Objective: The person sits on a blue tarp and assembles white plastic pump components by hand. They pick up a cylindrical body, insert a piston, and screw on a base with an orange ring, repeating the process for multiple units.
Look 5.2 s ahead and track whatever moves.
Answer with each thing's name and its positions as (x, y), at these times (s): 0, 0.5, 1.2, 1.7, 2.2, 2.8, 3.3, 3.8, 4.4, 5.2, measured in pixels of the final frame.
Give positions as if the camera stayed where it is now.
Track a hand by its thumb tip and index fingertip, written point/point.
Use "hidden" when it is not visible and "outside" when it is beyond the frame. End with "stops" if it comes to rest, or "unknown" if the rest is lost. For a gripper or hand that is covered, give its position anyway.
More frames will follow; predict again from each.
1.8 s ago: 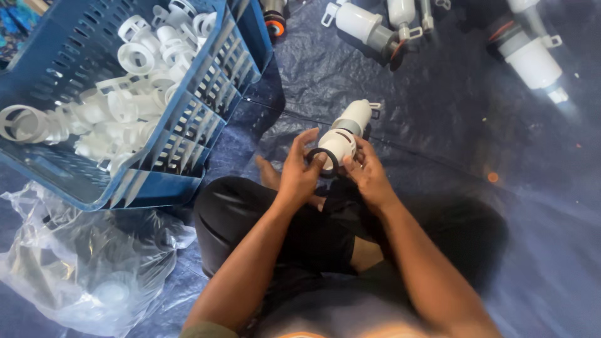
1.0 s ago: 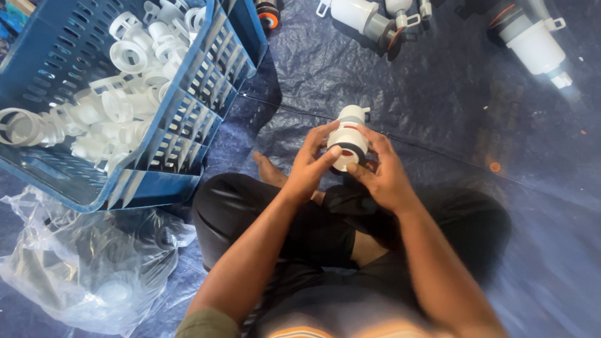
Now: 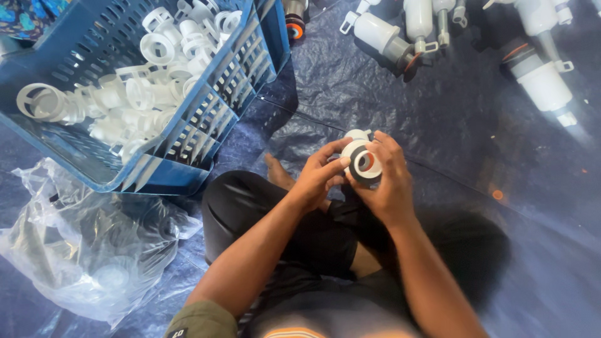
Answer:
white plastic pump with slotted base: (360, 153) (356, 154) (352, 148) (354, 150) (353, 148) (350, 149) (350, 149) (351, 150) (355, 149) (338, 132)
black rubber ring: (364, 163) (360, 163) (359, 155) (357, 157) (355, 157) (351, 157) (355, 158) (362, 158) (364, 162) (382, 160)
left hand: (345, 159)/(353, 141) (347, 159)/(352, 141) (344, 152)/(340, 131) (343, 148)/(343, 132) (336, 146)/(344, 132) (339, 147)/(342, 137) (341, 152)/(342, 135) (347, 162)/(357, 143) (356, 178)/(357, 145) (321, 119)/(323, 112)
right hand: (346, 173)/(370, 141) (347, 182)/(363, 145) (354, 180)/(370, 135) (349, 176)/(357, 140) (346, 176)/(367, 132) (343, 176)/(352, 138) (363, 171)/(356, 146) (369, 164)/(366, 133) (359, 185)/(373, 143) (382, 171)/(394, 151)

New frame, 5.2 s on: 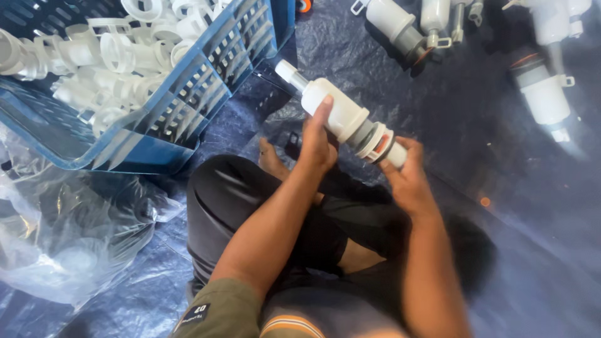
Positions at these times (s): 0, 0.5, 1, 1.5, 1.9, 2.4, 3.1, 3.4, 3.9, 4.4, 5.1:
white plastic pump with slotted base: (342, 116) (355, 124) (357, 124) (379, 129) (359, 125) (356, 120) (367, 135) (358, 125) (372, 131) (367, 125) (344, 111)
black rubber ring: (384, 149) (380, 164) (381, 169) (374, 184) (378, 171) (372, 168) (360, 190) (366, 171) (365, 179) (360, 169) (360, 143)
left hand: (327, 100)/(328, 93) (377, 132)/(348, 107) (379, 136)/(375, 119) (382, 141)/(394, 121) (384, 130)/(359, 101) (383, 124)/(357, 95) (367, 147)/(390, 121) (382, 126)/(354, 100) (387, 142)/(380, 109) (387, 136)/(373, 102) (348, 93)/(346, 90)
right hand: (383, 160)/(397, 141) (366, 154)/(386, 157) (363, 162)/(380, 159) (361, 192)/(358, 172) (355, 160)/(374, 152) (354, 162)/(374, 152) (348, 202)/(340, 183) (342, 168)/(358, 153) (349, 187)/(352, 174) (338, 174)/(342, 165) (389, 142)/(388, 131)

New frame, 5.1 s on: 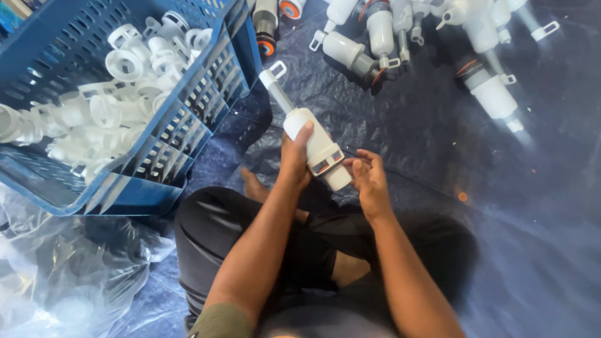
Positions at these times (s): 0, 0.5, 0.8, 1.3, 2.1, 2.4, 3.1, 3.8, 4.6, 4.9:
white plastic pump with slotted base: (310, 139) (311, 143) (319, 142) outside outside stops
black rubber ring: (330, 166) (338, 164) (341, 163) (14, 271) hidden hidden hidden hidden outside outside
white pump body with orange ring: (348, 54) (348, 54) (348, 54) (348, 54) (348, 54) (348, 54) (337, 47) (344, 120) (312, 126) (313, 131)
left hand: (311, 123)/(310, 120) (309, 129)/(311, 128) (318, 128)/(314, 120) outside outside (164, 103)/(172, 103) (370, 84)/(366, 57) (337, 159)/(336, 139) (317, 159)/(305, 139) (156, 75)/(145, 71)
right hand: (355, 162)/(355, 152) (336, 174)/(348, 155) (339, 170)/(349, 163) (340, 163)/(344, 159) (322, 177)/(328, 173) (318, 184)/(319, 176) (310, 193)/(316, 179) (339, 165)/(357, 147) (323, 160)/(324, 146) (322, 173)/(318, 160)

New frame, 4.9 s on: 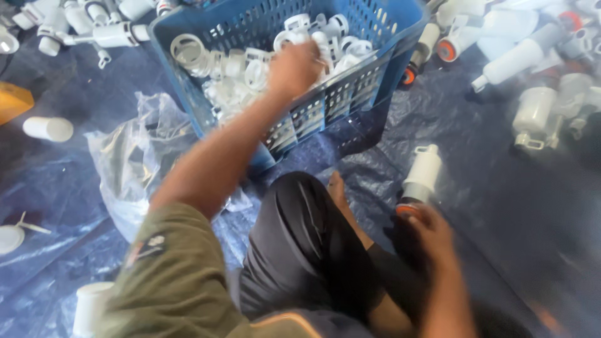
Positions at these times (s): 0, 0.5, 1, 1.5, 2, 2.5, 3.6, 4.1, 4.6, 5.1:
white pump body with orange ring: (422, 177) (421, 172) (437, 184) (450, 182) (440, 179) (434, 180) (440, 183) stops
white slotted plastic base: hidden (267, 68) (416, 196) (429, 215) (427, 216) (421, 218) (434, 226) (434, 225) (436, 226) (447, 219)
left hand: (327, 70)/(319, 63) (255, 58)/(251, 52) (392, 180)/(415, 165) (421, 199)/(428, 192) (420, 195)/(425, 194) (419, 195)/(421, 195) (427, 205)/(428, 202) (427, 210)/(426, 204) (427, 208)/(426, 204) (433, 199)/(436, 196)
right hand: (410, 219)/(411, 205) (411, 220)/(411, 205) (428, 212)/(439, 201) (448, 212)/(439, 201) (446, 211)/(441, 202) (436, 215)/(435, 206) (448, 218)/(444, 207) (448, 219)/(445, 209) (451, 218)/(445, 208) (463, 219)/(461, 206)

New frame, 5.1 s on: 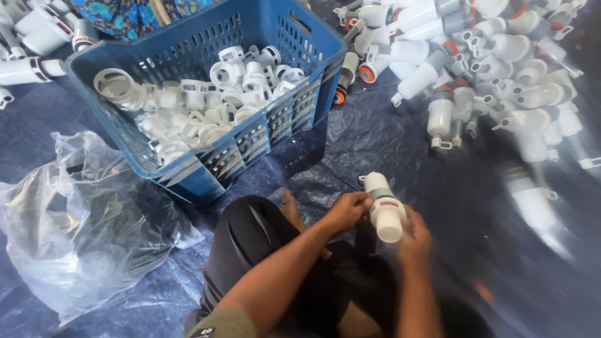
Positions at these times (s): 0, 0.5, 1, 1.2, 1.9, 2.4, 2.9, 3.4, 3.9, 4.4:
white slotted plastic base: (388, 220) (383, 231) (384, 230) (377, 232) (377, 236) (374, 236) (377, 234) (376, 237) (380, 236) (381, 229)
left hand: (373, 204)/(376, 200) (382, 226)/(382, 208) (378, 222)/(382, 207) (379, 224)/(379, 209) (385, 230)/(383, 214) (377, 225)/(377, 218) (380, 226)/(379, 214) (384, 230)/(379, 218) (382, 225)/(378, 213) (379, 218)/(376, 209)
right hand: (400, 217)/(397, 206) (389, 223)/(394, 210) (393, 222)/(393, 211) (387, 226)/(392, 211) (379, 226)/(387, 215) (376, 222)/(383, 216) (381, 226)/(385, 216) (378, 227)/(385, 217) (383, 223)/(388, 217) (392, 223)/(392, 217)

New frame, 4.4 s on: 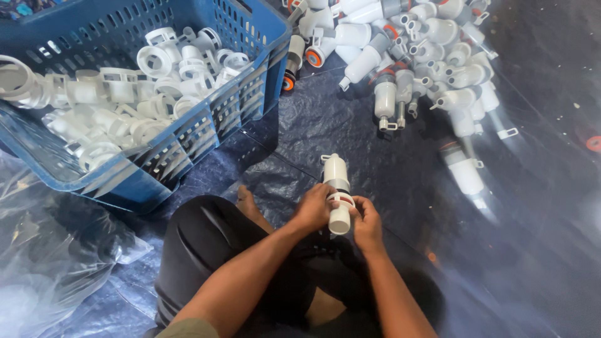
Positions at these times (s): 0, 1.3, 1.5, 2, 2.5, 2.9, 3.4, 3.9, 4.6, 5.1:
white pump body with orange ring: (336, 175) (331, 174) (332, 177) (338, 183) (336, 164) (332, 161) (328, 170) (315, 170) (318, 169) (324, 172)
left hand: (337, 203)/(333, 194) (345, 196)/(339, 178) (348, 200)/(341, 181) (353, 209)/(342, 180) (337, 199)/(349, 180) (344, 191)/(334, 159) (346, 195)/(327, 168) (336, 198)/(325, 174) (338, 208)/(342, 190) (333, 206)/(344, 175)
right hand: (349, 206)/(349, 200) (326, 222)/(344, 207) (327, 220)/(345, 211) (327, 217)/(349, 212) (320, 221)/(321, 205) (317, 208)/(323, 201) (319, 201)/(329, 192) (312, 204)/(332, 194) (301, 221)/(309, 207) (303, 230)/(306, 213)

